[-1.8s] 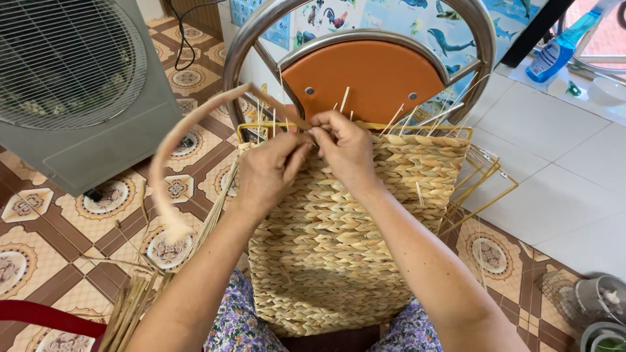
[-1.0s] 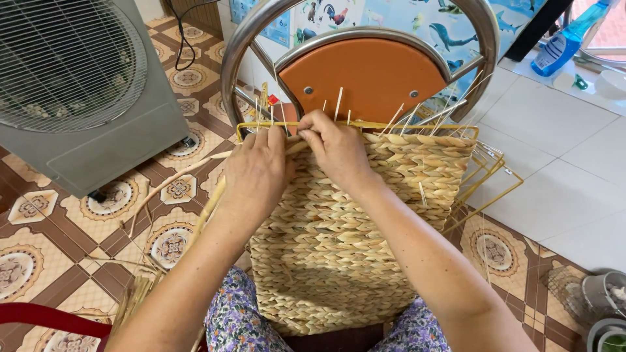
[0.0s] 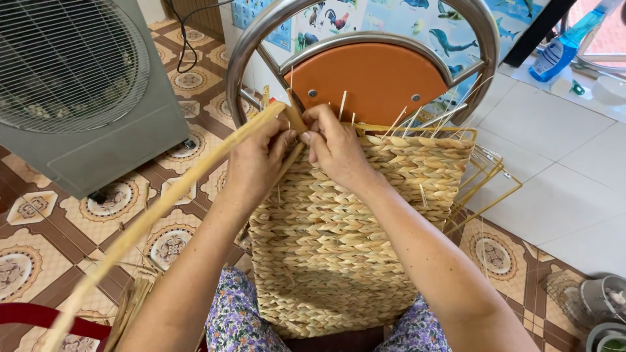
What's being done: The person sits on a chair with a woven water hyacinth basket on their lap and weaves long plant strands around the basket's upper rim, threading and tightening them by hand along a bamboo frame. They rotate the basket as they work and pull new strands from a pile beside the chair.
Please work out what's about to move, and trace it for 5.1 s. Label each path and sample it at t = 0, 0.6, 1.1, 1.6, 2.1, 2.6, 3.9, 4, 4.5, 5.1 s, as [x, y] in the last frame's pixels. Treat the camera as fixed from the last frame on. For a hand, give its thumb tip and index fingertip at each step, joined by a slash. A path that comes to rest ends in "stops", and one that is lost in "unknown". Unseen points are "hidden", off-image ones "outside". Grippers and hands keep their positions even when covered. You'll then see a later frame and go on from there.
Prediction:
pinkish-tan water hyacinth strand: [272, 184] [258, 214] [205, 220] [125, 135] [223, 64] [255, 60] [146, 184] [142, 185] [253, 226] [250, 220]
yellowish water hyacinth strand: [161, 202] [257, 128] [215, 194] [212, 227] [234, 247] [228, 250] [167, 220] [160, 217] [119, 193] [117, 171]
left hand: [289, 137]/[288, 128] [278, 150]/[275, 135] [274, 169]/[283, 134] [262, 141]/[254, 127] [271, 129]/[271, 118] [279, 123]/[281, 122] [257, 140]/[255, 134] [251, 138]/[253, 132] [269, 138]/[276, 137] [268, 144]/[257, 117]
right hand: [306, 132]/[307, 122] [294, 145]/[291, 138] [297, 132]/[298, 126] [277, 145]/[277, 135] [291, 131]/[291, 126] [295, 126]/[293, 120] [272, 143]/[266, 133] [272, 140]/[270, 133] [284, 128]/[282, 117] [275, 133]/[270, 123]

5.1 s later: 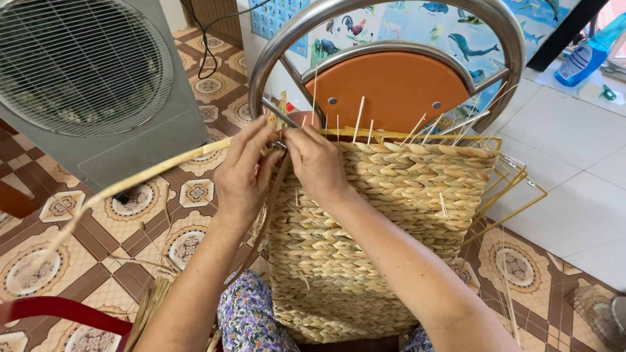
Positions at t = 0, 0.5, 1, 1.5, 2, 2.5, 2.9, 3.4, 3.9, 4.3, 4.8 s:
woven water hyacinth basket: [362, 237] [357, 236] [359, 240] [359, 239] [359, 237] [361, 237] [359, 243] [353, 237] [362, 225] [362, 233] [377, 248]
pinkish-tan water hyacinth strand: [262, 227] [262, 228] [260, 231] [168, 207] [181, 98] [181, 94] [241, 85] [294, 123] [275, 138] [275, 123] [305, 76]
yellowish water hyacinth strand: [137, 179] [169, 205] [156, 193] [155, 196] [169, 245] [247, 205] [242, 197] [267, 248] [277, 253] [280, 252] [260, 257]
left hand: [281, 152]/[270, 126] [263, 148]/[252, 143] [261, 157]/[250, 142] [265, 155]/[266, 142] [266, 154]/[250, 146] [249, 140]/[263, 137] [259, 141]/[271, 138] [246, 137]/[261, 139] [245, 149]/[262, 145] [241, 147]/[254, 145] [234, 112]/[246, 113]
right hand: [287, 141]/[283, 131] [271, 150]/[273, 143] [275, 139]/[275, 135] [288, 127]/[286, 121] [271, 136]/[273, 134] [290, 154]/[274, 137] [285, 153]/[278, 146] [414, 192]/[423, 174] [457, 255]/[443, 245] [465, 260]/[449, 253] [493, 270]/[472, 267]

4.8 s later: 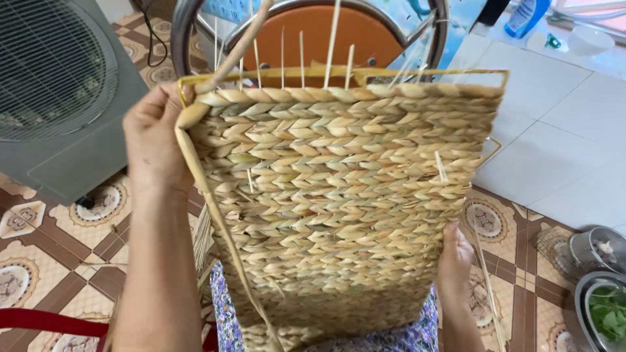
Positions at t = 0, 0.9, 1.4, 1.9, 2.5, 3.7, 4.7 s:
woven water hyacinth basket: [340, 210] [337, 211] [335, 211] [340, 208] [338, 205] [335, 201] [329, 217]
pinkish-tan water hyacinth strand: [245, 41] [174, 81] [132, 86] [44, 106] [33, 106] [180, 130] [145, 180]
yellowish water hyacinth strand: [223, 230] [220, 236] [217, 236] [226, 223] [239, 235] [276, 218] [260, 228]
left hand: [174, 83]/[189, 84] [137, 77]/[162, 91] [108, 89]/[133, 88] [164, 76]/[181, 69] [146, 59]/[155, 43] [226, 110]/[232, 110] [204, 147]/[205, 137]
right hand: [452, 221]/[435, 223] [443, 221]/[426, 224] [440, 219]/[425, 218] [442, 218]/[424, 222] [443, 222]/[424, 221] [424, 214]/[411, 210] [408, 220]/[396, 224]

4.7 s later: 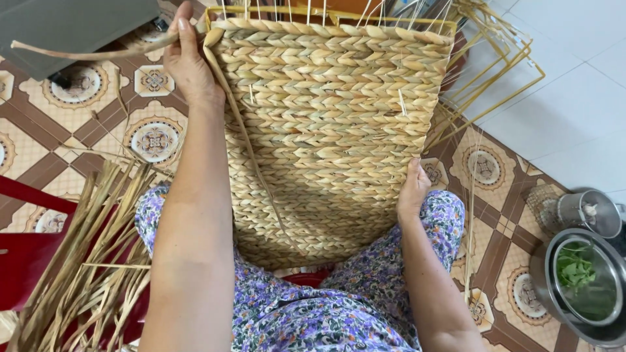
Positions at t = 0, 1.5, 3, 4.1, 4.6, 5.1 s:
woven water hyacinth basket: [328, 142] [310, 157] [312, 152] [313, 159] [311, 158] [316, 155]
pinkish-tan water hyacinth strand: [103, 56] [89, 4] outside [155, 21] [166, 17] [126, 43]
yellowish water hyacinth strand: [246, 142] [231, 161] [199, 51] [230, 55] [224, 59] [219, 65]
left hand: [181, 23]/[184, 10] [171, 22]/[181, 28] [196, 46]/[204, 46] [211, 47]/[215, 53] [206, 43]/[210, 37] [192, 44]/[200, 44]
right hand: [416, 160]/[401, 162] [372, 107]/[369, 101] [176, 35]/[190, 32] [226, 42]/[224, 40] [233, 58]/[219, 43] [208, 43]/[205, 36]

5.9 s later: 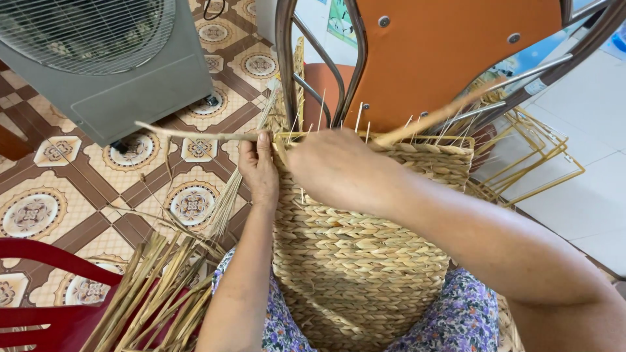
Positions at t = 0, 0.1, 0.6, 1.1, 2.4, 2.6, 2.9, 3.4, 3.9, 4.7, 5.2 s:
woven water hyacinth basket: [364, 237] [367, 239] [372, 238] [373, 239] [373, 235] [373, 233] [366, 230] [361, 228] [367, 220] [365, 228] [361, 236]
pinkish-tan water hyacinth strand: [203, 135] [209, 138] [280, 125] [316, 134] [325, 141] [325, 137] [326, 139] [323, 141] [326, 139] [325, 143] [330, 146]
yellowish water hyacinth strand: [411, 129] [406, 181] [350, 222] [343, 246] [348, 237] [347, 229] [342, 225] [334, 227] stops
long pale water hyacinth strand: hidden hidden hidden hidden hidden hidden hidden hidden [126, 290] [129, 261] [194, 204]
left hand: [263, 136]/[266, 134] [268, 139]/[270, 130] [285, 139]/[284, 136] [299, 141]/[304, 129] [279, 132]/[288, 133] [281, 133]/[288, 135] [277, 135]/[285, 136] [269, 153]/[263, 142] [163, 251]/[166, 246] [124, 271]/[119, 273] [189, 211]/[189, 202]
right hand: [311, 175]/[317, 177] [336, 198]/[336, 199] [295, 140]/[297, 135] [325, 141]/[332, 129] [342, 148]/[350, 149] [346, 147]/[351, 147] [358, 154]/[364, 154] [363, 157]/[366, 156] [370, 158]/[372, 155] [366, 164]/[369, 163] [365, 165]/[368, 162]

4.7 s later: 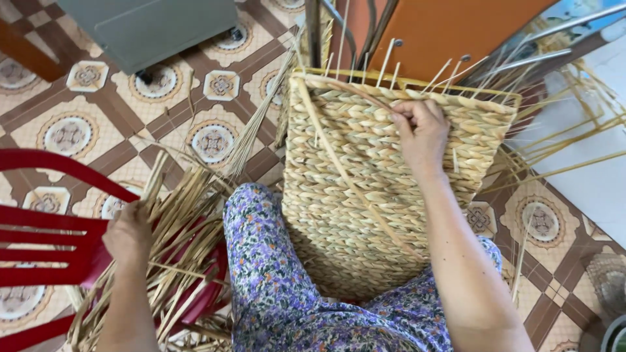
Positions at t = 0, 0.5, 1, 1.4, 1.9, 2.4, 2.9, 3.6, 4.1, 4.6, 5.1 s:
woven water hyacinth basket: [383, 186] [378, 193] [381, 201] [378, 192] stops
pinkish-tan water hyacinth strand: [350, 88] [356, 91] [365, 96] [358, 91] [321, 71] [391, 112] hidden hidden [353, 92] hidden hidden
yellowish water hyacinth strand: [347, 178] [347, 178] [347, 178] [350, 185] [347, 188] [346, 182] [461, 126] [471, 37] [471, 115] [433, 90] [489, 108]
long pale water hyacinth strand: [147, 196] [201, 143] [425, 173] [560, 82] [469, 145] [469, 127] [428, 156] [377, 191] [356, 187] [359, 193] [523, 155]
left hand: [142, 204]/[138, 206] [195, 149]/[196, 140] [347, 140]/[346, 125] [308, 76]/[306, 69] [306, 86]/[304, 81] [308, 73]/[305, 70] [320, 84]/[321, 72] [316, 73]/[316, 71] [330, 71]/[336, 69] [326, 71]/[324, 65] [341, 83]/[338, 76]
right hand: [393, 116]/[397, 115] [393, 117]/[397, 113] [517, 124]/[496, 117] [541, 107]/[549, 89] [323, 78]/[328, 78] [316, 82]/[325, 80] [346, 80]/[349, 77] [319, 84]/[322, 85] [373, 91]/[392, 91] [329, 122]/[354, 75] [365, 76]/[362, 63]

